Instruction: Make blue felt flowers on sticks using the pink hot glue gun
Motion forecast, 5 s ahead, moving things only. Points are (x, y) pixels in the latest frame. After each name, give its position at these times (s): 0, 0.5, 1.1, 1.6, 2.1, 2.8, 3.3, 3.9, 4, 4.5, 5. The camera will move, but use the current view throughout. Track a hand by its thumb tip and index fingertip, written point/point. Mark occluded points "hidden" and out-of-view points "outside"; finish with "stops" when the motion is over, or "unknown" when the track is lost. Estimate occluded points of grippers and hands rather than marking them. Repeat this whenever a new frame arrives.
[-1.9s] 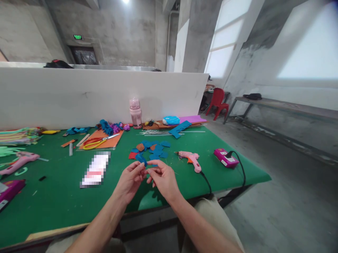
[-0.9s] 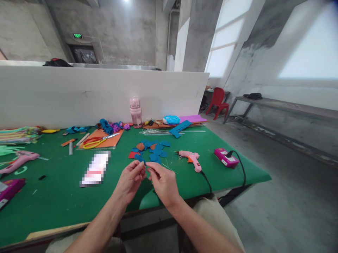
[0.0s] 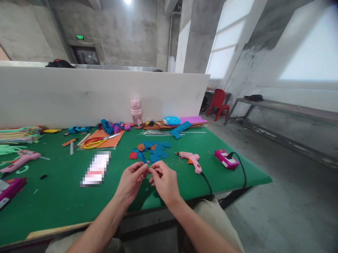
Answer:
blue felt flower on a stick: (142, 158) (142, 158) (148, 156) (149, 155) (150, 159) (153, 162) (154, 163) (153, 163) (152, 165) (153, 169) (155, 170)
left hand: (148, 166)/(146, 165) (147, 166)/(147, 165) (146, 164)/(148, 166) (156, 174)/(155, 168) (153, 171)/(156, 170) (152, 172)/(154, 178) (153, 173)/(155, 179) (153, 173)/(156, 177) (151, 173)/(155, 174) (149, 172)/(154, 169) (150, 173)/(155, 171)
right hand: (152, 169)/(150, 171) (151, 170)/(150, 172) (154, 164)/(154, 165) (152, 165)/(152, 165) (152, 168)/(153, 157) (153, 170)/(152, 164) (153, 169)/(152, 166) (152, 172)/(152, 163) (156, 170)/(155, 159) (161, 174)/(163, 172) (163, 172)/(163, 172)

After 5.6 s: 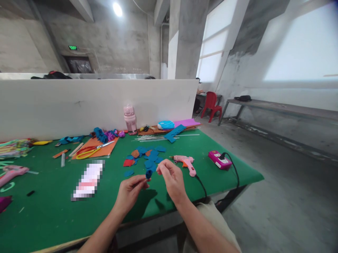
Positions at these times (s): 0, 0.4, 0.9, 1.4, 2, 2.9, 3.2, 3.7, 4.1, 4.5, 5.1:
blue felt flower on a stick: (149, 174) (139, 165) (142, 168) (140, 166) (141, 166) (136, 159) (125, 154) (128, 155) (124, 153) (130, 158) (125, 161)
left hand: (146, 181)/(151, 180) (146, 177)/(150, 175) (147, 178)/(150, 179) (147, 179)/(147, 181) (149, 180)/(148, 181) (140, 173)/(141, 173) (126, 166)/(127, 166) (126, 167)/(127, 169) (124, 166)/(124, 166) (129, 169)/(128, 168) (142, 175)/(143, 174)
right hand: (161, 166)/(159, 174) (145, 177)/(145, 172) (145, 176)/(145, 177) (142, 176)/(145, 169) (144, 175)/(145, 170) (149, 169)/(148, 164) (167, 157)/(163, 158) (156, 149)/(156, 151) (159, 150)/(159, 151) (157, 152)/(156, 152) (143, 181)/(146, 178)

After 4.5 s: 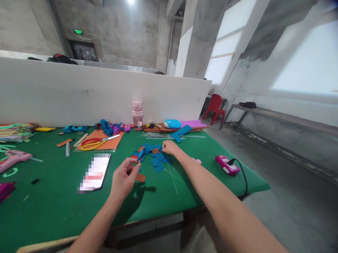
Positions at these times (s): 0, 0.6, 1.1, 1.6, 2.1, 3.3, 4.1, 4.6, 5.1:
blue felt flower on a stick: (141, 155) (137, 158) (147, 164) (146, 159) (150, 160) stops
blue felt petal: hidden (156, 172) (158, 182) stops
pink hot glue gun: (198, 162) (198, 162) (198, 162) (198, 162) (197, 165) (180, 177) (176, 181) (175, 182) (174, 182)
left hand: (141, 166)/(139, 164) (155, 174)/(153, 172) (156, 178)/(155, 180) (155, 177)/(153, 178) (156, 179)/(155, 180) (154, 181)/(154, 182) stops
right hand: (164, 151)/(163, 150) (156, 180)/(157, 177) (158, 183)/(160, 181) (203, 157)/(203, 159) (197, 171)/(198, 168) (183, 184)/(178, 182) (179, 188)/(175, 182) stops

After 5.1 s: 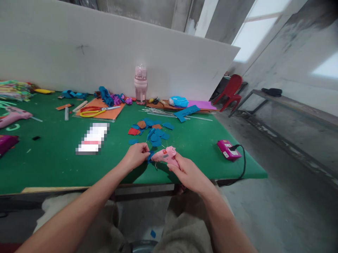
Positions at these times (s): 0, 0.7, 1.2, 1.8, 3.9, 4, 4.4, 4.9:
blue felt flower on a stick: (150, 134) (150, 135) (150, 134) (150, 134) (137, 121) (136, 120) (148, 131) (152, 137)
blue felt petal: (151, 157) (151, 157) (151, 157) (152, 158) (156, 149) (156, 149) (154, 155) (157, 160)
pink hot glue gun: (166, 155) (167, 155) (169, 154) (172, 153) hidden (192, 143) (200, 149) (200, 149)
left hand: (149, 154)/(149, 155) (149, 154)/(149, 155) (149, 154)/(149, 155) (150, 154)/(149, 155) (152, 147)/(146, 145) (152, 148)/(146, 145) (153, 156)/(150, 155) (158, 161)/(154, 159)

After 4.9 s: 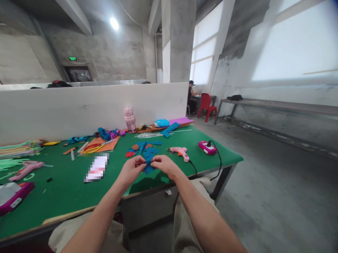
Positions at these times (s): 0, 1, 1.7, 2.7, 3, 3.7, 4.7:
blue felt petal: (149, 165) (156, 147) (149, 149) (149, 149) (149, 150) stops
right hand: (151, 164)/(151, 165) (161, 144)/(160, 145) (153, 148)/(152, 151) (152, 149)/(152, 151) (152, 150)/(152, 152) (153, 147)/(153, 155) (150, 150)/(147, 154)

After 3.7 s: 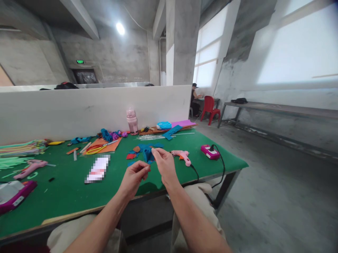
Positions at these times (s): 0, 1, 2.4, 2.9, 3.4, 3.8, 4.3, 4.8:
left hand: (150, 167)/(148, 169) (149, 167)/(147, 169) (142, 162)/(145, 161) (142, 163)/(144, 164) (143, 164)/(144, 165) (143, 164)/(144, 163) (142, 164)/(143, 160) (143, 164)/(144, 166)
right hand: (154, 149)/(153, 158) (150, 153)/(147, 157) (147, 159)/(147, 154) (144, 165)/(145, 159) (144, 167)/(145, 161) (144, 168)/(145, 159) stops

